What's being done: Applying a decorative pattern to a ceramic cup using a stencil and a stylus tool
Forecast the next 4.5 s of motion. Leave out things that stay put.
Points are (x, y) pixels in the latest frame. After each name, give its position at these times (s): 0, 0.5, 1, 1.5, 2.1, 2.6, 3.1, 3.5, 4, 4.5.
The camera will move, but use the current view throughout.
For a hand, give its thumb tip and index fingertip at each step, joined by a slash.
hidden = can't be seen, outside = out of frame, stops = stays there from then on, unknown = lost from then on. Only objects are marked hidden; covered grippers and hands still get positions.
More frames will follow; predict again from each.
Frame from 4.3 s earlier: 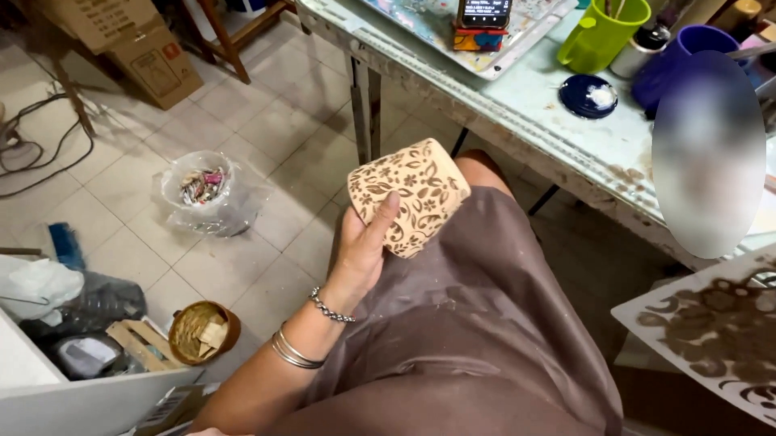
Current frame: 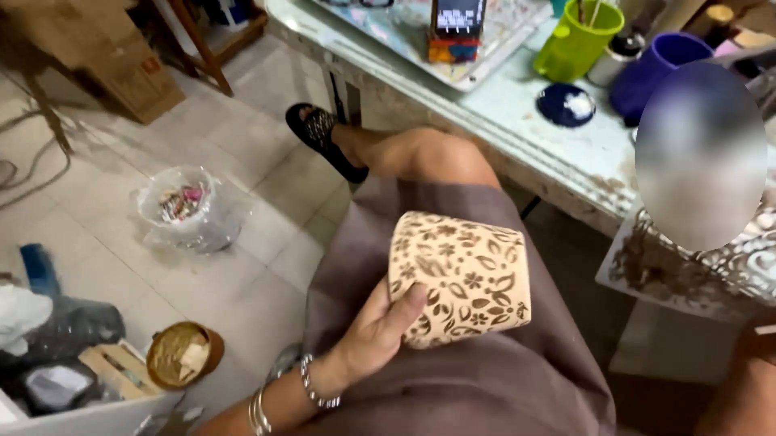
cream ceramic cup with brown floral pattern: (461, 279) (476, 268) (471, 282) (476, 284) (487, 279) (467, 277) (457, 273) (453, 271) (453, 272) (447, 266)
white plastic floral stencil sheet: hidden (681, 278) (656, 271) (626, 277) (595, 288) (573, 265) (546, 256) (534, 260) (534, 261) (522, 259)
wooden-handled stencil brush: hidden outside outside (741, 328) (702, 329) (668, 304) (641, 282) (647, 276) (639, 277) (612, 370)
left hand: (422, 289)/(441, 259) (449, 291)/(455, 265) (465, 289)/(444, 255) (470, 291)/(433, 242) (492, 333)/(521, 286) (495, 338)/(520, 270) (493, 327)/(511, 284) (486, 318)/(507, 286) (484, 319)/(501, 301) (479, 316)/(493, 297)

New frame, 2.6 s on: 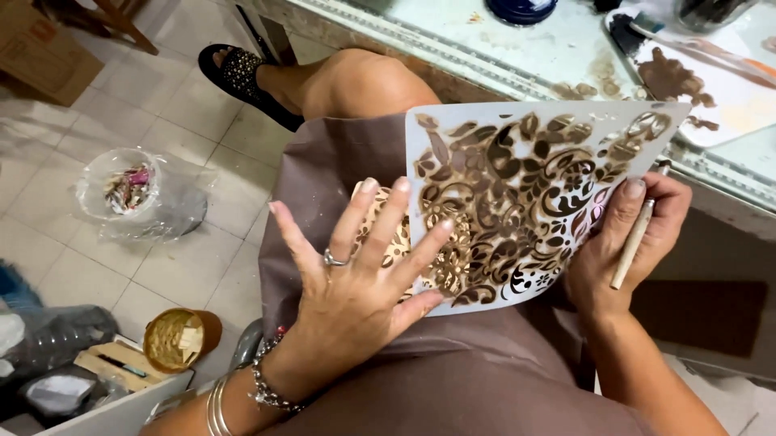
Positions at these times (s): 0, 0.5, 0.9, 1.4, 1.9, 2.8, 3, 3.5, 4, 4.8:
cream ceramic cup with brown floral pattern: (400, 242) (389, 239) (385, 237) (385, 238) (379, 231) (375, 228) (377, 229) (384, 230) (386, 226) (387, 223)
white plastic floral stencil sheet: (524, 206) (493, 199) (479, 206) (479, 208) (462, 210) (452, 201) (454, 201) (472, 207) (473, 204) (474, 199)
wooden-handled stencil brush: (637, 233) (606, 210) (612, 203) (602, 207) (568, 329) (499, 330) (509, 333) outside (759, 8) hidden
left hand: (444, 303)/(455, 228) (440, 291)/(450, 244) (431, 283)/(445, 247) (428, 285)/(441, 265) (423, 282)/(432, 262) (413, 281)/(424, 260) (416, 282)/(428, 258) (434, 270)/(443, 256) (432, 272)/(443, 252) (426, 268)/(437, 250)
right hand: (638, 186)/(637, 189) (600, 168)/(598, 171) (591, 166)/(602, 158) (591, 165)/(603, 156) (503, 298)/(488, 283) (458, 296)/(461, 285) (463, 299)/(464, 286) outside/(754, 123) (710, 15)/(709, 27) (712, 37)/(707, 56)

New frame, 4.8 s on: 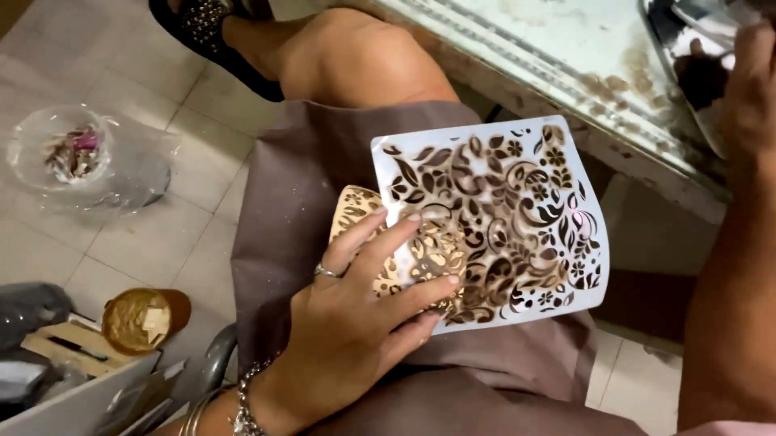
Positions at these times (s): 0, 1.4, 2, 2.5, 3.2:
cream ceramic cup with brown floral pattern: (388, 246) (378, 249) (379, 248) (380, 248) (389, 271)
white plastic floral stencil sheet: (495, 224) (478, 227) (476, 228) (479, 233) (548, 229)
wooden-handled stencil brush: hidden (532, 373) (533, 375) (692, 318) (694, 246)
left hand: (432, 300)/(448, 285) (421, 317)/(439, 292) (421, 319)/(440, 291) (425, 317)/(440, 295) (425, 337)/(422, 275)
right hand: (757, 35)/(746, 57) (476, 333)/(481, 323) (477, 337)/(484, 327) (639, 264)/(654, 244) (630, 225)/(678, 227)

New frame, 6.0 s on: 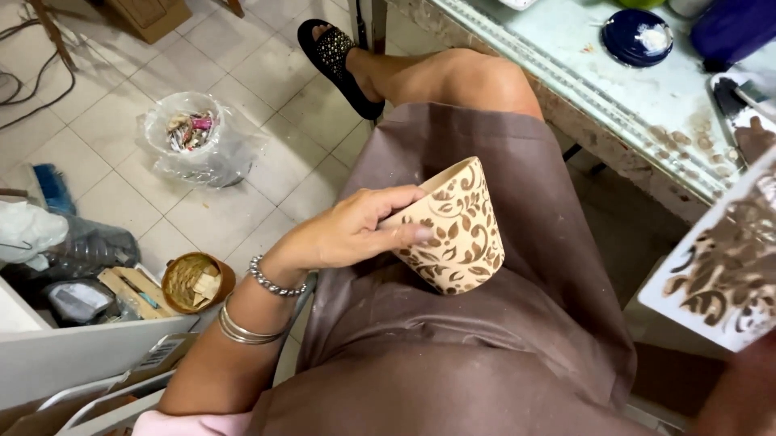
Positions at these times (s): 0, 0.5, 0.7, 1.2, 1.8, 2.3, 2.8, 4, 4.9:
cream ceramic cup with brown floral pattern: (449, 228) (467, 230) (485, 232) (523, 235) (510, 234) (516, 237) (516, 236) (529, 236) (495, 237)
white plastic floral stencil sheet: hidden (613, 200) (616, 202) (630, 198) (630, 206) (594, 198) (584, 199) (587, 202) hidden
wooden-handled stencil brush: hidden (743, 291) (756, 303) (748, 290) (748, 287) (714, 270) (705, 264) (716, 257) hidden
left hand: (435, 237)/(446, 220) (449, 227)/(467, 208) (467, 238)/(484, 204) (491, 266)/(493, 232) (493, 276)/(475, 228) (506, 270)/(471, 228) (501, 269)/(473, 228) (508, 270)/(478, 173) (446, 266)/(467, 231)

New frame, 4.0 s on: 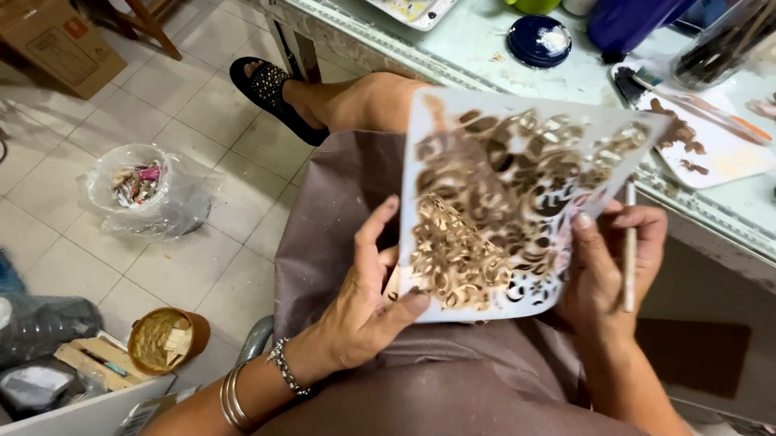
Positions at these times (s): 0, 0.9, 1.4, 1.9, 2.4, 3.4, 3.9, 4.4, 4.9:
cream ceramic cup with brown floral pattern: (446, 257) (420, 260) (376, 236) (427, 279) (434, 279) (413, 295) stops
white plastic floral stencil sheet: (512, 206) hidden hidden hidden (664, 213) (562, 229) (534, 221) (517, 221) (512, 224)
wooden-handled stencil brush: (629, 242) hidden hidden hidden outside (686, 293) (660, 280) (638, 268) (641, 266)
left hand: (428, 296)/(393, 201) (378, 298)/(396, 257) (351, 204)/(372, 180) (387, 231)/(407, 221) (422, 245)/(435, 220) (427, 283)/(455, 243) (429, 282)/(452, 242) (428, 283)/(457, 259) (427, 283)/(458, 253)

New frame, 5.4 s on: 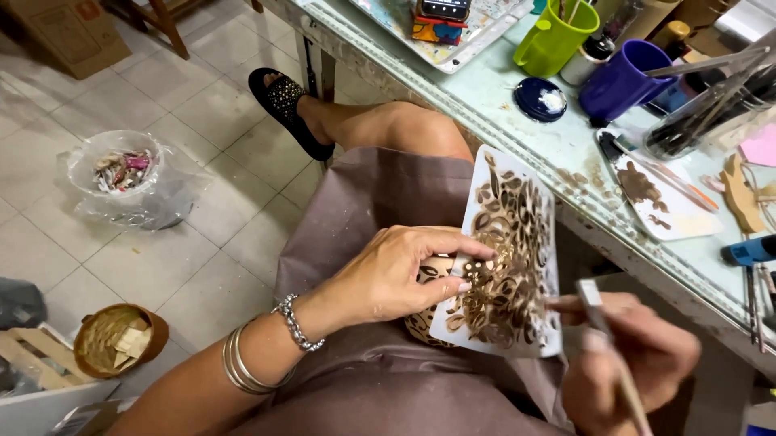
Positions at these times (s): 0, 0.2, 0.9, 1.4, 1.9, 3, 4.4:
cream ceramic cup with brown floral pattern: (439, 291) (434, 290) (428, 276) (429, 273) (430, 275) (436, 275) (461, 280)
white plastic floral stencil sheet: (503, 254) (510, 258) (504, 248) (508, 250) (512, 248) (525, 259) hidden
wooden-handled stencil brush: (616, 361) (579, 340) (547, 331) (546, 330) (540, 341) (638, 290) hidden
left hand: (458, 282)/(493, 255) (456, 283)/(490, 256) (451, 281)/(488, 251) (454, 282)/(491, 254) (451, 282)/(491, 255) (464, 281)/(495, 256) (451, 291)/(473, 244)
right hand: (589, 330)/(585, 300) (518, 305)/(522, 298) (491, 292)/(494, 287) (488, 295)/(493, 292) (490, 300)/(493, 290) (610, 271)/(626, 261) unknown

